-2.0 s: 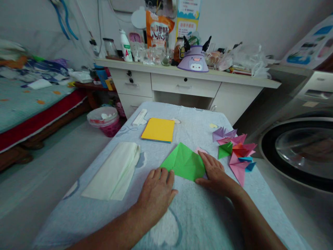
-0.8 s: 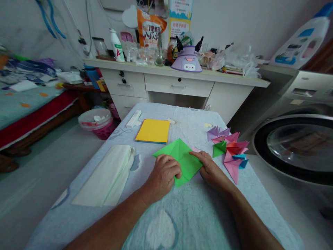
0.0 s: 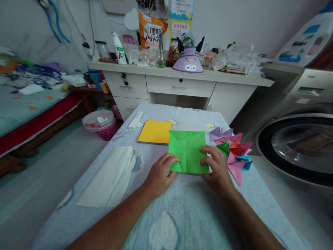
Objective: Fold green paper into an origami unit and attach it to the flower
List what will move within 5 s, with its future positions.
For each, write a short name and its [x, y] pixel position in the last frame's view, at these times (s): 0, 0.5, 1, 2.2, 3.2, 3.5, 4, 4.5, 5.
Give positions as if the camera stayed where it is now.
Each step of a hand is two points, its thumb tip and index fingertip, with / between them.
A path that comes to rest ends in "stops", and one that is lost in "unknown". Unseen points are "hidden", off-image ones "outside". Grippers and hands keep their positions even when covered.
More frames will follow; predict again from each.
green origami paper sheet: [187, 152] [188, 157] [184, 160] stops
left hand: [170, 171]/[180, 163] [169, 170]/[176, 169] [172, 172]/[175, 172] [166, 172]/[168, 171] [165, 168]/[166, 171] [165, 169]/[165, 171] [165, 169]/[165, 172] [165, 169]/[165, 171] [167, 170]/[172, 168]
right hand: [206, 169]/[200, 165] [195, 175]/[185, 166] [194, 179]/[182, 172] [192, 171]/[198, 178] [193, 169]/[196, 173] stops

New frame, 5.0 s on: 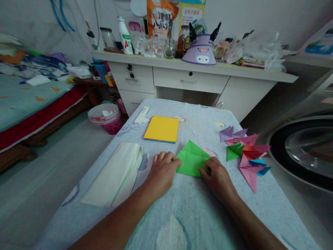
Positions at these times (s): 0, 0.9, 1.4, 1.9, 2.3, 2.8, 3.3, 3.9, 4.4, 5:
left hand: [174, 169]/[180, 168] [183, 185]/[190, 176] [183, 183]/[188, 174] [183, 184]/[187, 174] [183, 184]/[187, 174] [170, 183]/[179, 173] [160, 183]/[170, 172] [168, 176]/[172, 172] [169, 170]/[171, 172] [169, 169]/[170, 172]
right hand: [202, 169]/[206, 174] [204, 167]/[206, 170] [204, 166]/[206, 170] [205, 166]/[206, 167] [201, 167]/[199, 169] [192, 171]/[198, 169] [192, 171]/[198, 168] [192, 171]/[198, 168] [195, 169]/[197, 163] [198, 167]/[198, 167]

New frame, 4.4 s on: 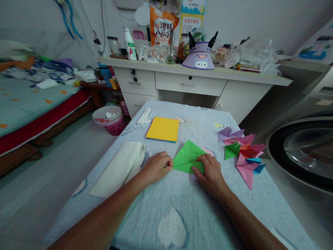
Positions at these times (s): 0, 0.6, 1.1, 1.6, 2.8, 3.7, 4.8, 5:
left hand: [169, 168]/[171, 169] [170, 166]/[171, 169] [170, 167]/[170, 169] [169, 166]/[170, 169] [180, 170]/[170, 164] [174, 168]/[168, 162] [192, 191]/[196, 178] [190, 191]/[195, 177]
right hand: [194, 167]/[196, 162] [197, 165]/[197, 165] [197, 165]/[197, 166] [197, 165]/[197, 166] [197, 165]/[197, 165] [197, 165]/[197, 165] [197, 165]/[198, 163] [203, 164]/[203, 164]

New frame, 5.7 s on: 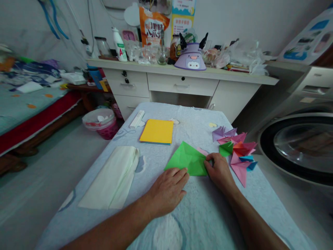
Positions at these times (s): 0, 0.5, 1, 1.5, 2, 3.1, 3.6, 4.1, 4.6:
green origami paper sheet: [186, 160] [185, 159] [185, 159] [186, 161] [187, 162] [186, 163] [188, 156] [181, 155] [183, 154]
left hand: [186, 193]/[190, 177] [187, 191]/[194, 176] [181, 182]/[183, 179] [176, 182]/[178, 180] [173, 179]/[172, 182] [176, 181]/[185, 166] [169, 177]/[179, 175] [168, 175]/[174, 172] [168, 178]/[173, 175]
right hand: [206, 161]/[206, 159] [195, 170]/[190, 171] [186, 169]/[192, 159] [193, 171]/[201, 148] [208, 175]/[208, 150] [203, 160]/[201, 155] [206, 160]/[207, 150] [194, 169]/[200, 150] [200, 168]/[189, 160]

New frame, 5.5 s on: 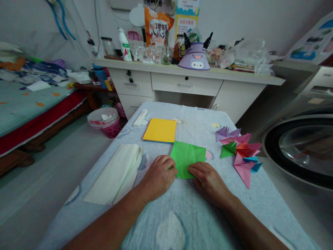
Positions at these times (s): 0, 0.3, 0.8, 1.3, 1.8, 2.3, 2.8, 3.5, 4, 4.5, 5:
left hand: [176, 175]/[176, 176] [173, 173]/[171, 176] [169, 173]/[169, 176] [170, 175]/[169, 175] [174, 174]/[171, 175] stops
right hand: [194, 176]/[187, 174] [193, 178]/[189, 179] [192, 173]/[191, 175] [193, 169]/[195, 174] [194, 170]/[197, 174] [196, 168]/[197, 172] [195, 167]/[197, 171] stops

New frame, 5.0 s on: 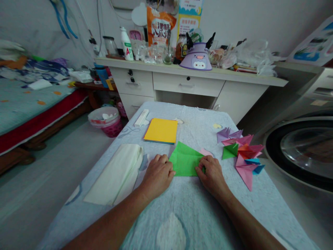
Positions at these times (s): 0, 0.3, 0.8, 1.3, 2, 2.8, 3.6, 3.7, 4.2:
left hand: [174, 172]/[172, 175] [172, 172]/[173, 171] [173, 174]/[185, 172] [175, 175]/[185, 172] [177, 176]/[185, 173] [174, 174]/[182, 174] [164, 173]/[169, 168] [161, 172]/[168, 169] [164, 175]/[167, 172]
right hand: [198, 167]/[199, 170] [198, 167]/[199, 170] [199, 167]/[200, 169] [199, 166]/[200, 169] [200, 166]/[199, 166] [191, 170]/[188, 171] [175, 172]/[187, 166] stops

